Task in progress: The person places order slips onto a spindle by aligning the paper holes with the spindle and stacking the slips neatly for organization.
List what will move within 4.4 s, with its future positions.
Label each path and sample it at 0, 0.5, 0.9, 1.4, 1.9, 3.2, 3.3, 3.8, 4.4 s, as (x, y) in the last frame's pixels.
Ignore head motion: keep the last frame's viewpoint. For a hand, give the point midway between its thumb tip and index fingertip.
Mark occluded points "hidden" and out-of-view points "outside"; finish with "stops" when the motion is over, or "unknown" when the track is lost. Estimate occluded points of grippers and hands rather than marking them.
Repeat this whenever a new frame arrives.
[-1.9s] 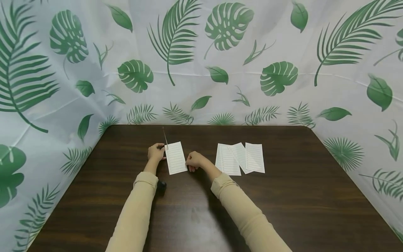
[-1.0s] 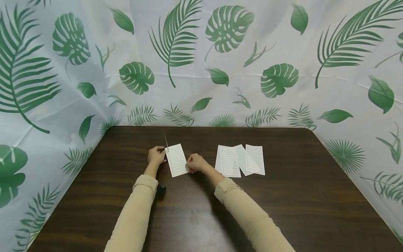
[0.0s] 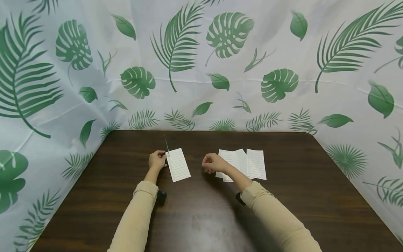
right hand: (210, 165) (227, 159) (243, 155) (257, 153) (264, 161) (267, 154) (269, 152) (268, 160) (266, 158)

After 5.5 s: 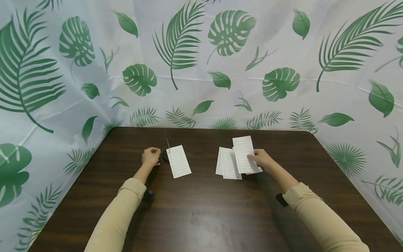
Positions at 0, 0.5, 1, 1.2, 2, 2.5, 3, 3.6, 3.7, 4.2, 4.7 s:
white lined order slip: (245, 155) (238, 155) (228, 159) (226, 159) (214, 161) (208, 160) (204, 156) (191, 144) (188, 141) (182, 135) (179, 135)
left hand: (167, 150) (179, 152) (200, 154) (207, 154) (215, 157) (209, 155) (204, 153) (192, 141) (189, 138) (183, 130) (178, 125)
right hand: (254, 156) (248, 157) (237, 160) (233, 160) (223, 162) (222, 166) (218, 163) (207, 152) (204, 149) (197, 143) (195, 143)

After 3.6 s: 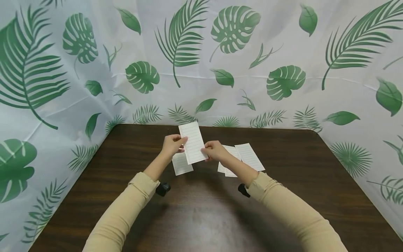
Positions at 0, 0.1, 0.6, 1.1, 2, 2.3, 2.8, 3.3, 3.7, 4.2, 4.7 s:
white lined order slip: (193, 143) (190, 140) (183, 133) (181, 133) (178, 135) (178, 137) stops
left hand: (194, 139) (191, 137) (185, 129) (180, 123) (175, 125) (175, 126) stops
right hand: (208, 151) (206, 148) (199, 142) (197, 141) unknown

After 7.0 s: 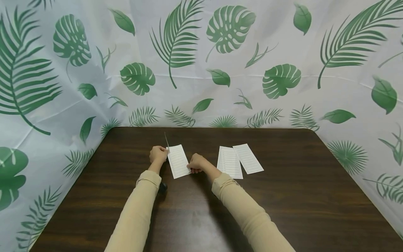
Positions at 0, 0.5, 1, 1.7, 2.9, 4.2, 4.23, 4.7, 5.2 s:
right hand: (197, 169) (197, 170) (198, 169) (197, 166) (211, 164) (240, 164) stops

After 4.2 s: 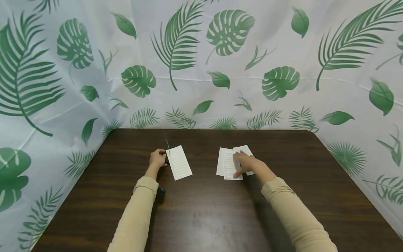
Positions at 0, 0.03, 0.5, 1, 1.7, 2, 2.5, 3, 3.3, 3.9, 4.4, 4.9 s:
white lined order slip: (232, 165) (231, 165) (231, 164) (230, 163) (228, 162) (228, 160) (228, 157) (228, 161) (229, 161) (228, 161) (225, 158) (221, 156)
right hand: (240, 165) (240, 165) (240, 165) (240, 167) (239, 165) (240, 160) (238, 156) (235, 166) (237, 165) (241, 167) (240, 164) (234, 163)

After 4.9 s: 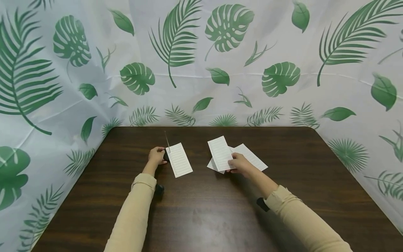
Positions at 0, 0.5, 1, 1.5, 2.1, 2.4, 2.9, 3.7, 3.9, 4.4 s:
white lined order slip: (221, 154) (217, 148) (210, 150) (205, 151) (198, 149) (193, 142) (185, 132) (180, 134) (178, 134) (174, 136)
left hand: (173, 148) (168, 150) (184, 151) (201, 149) (199, 146) (193, 140) (182, 126) (176, 126) (174, 126) (172, 128)
right hand: (234, 161) (231, 155) (224, 156) (219, 157) (215, 158) (210, 152) (203, 143) (197, 143) (195, 144) (191, 145)

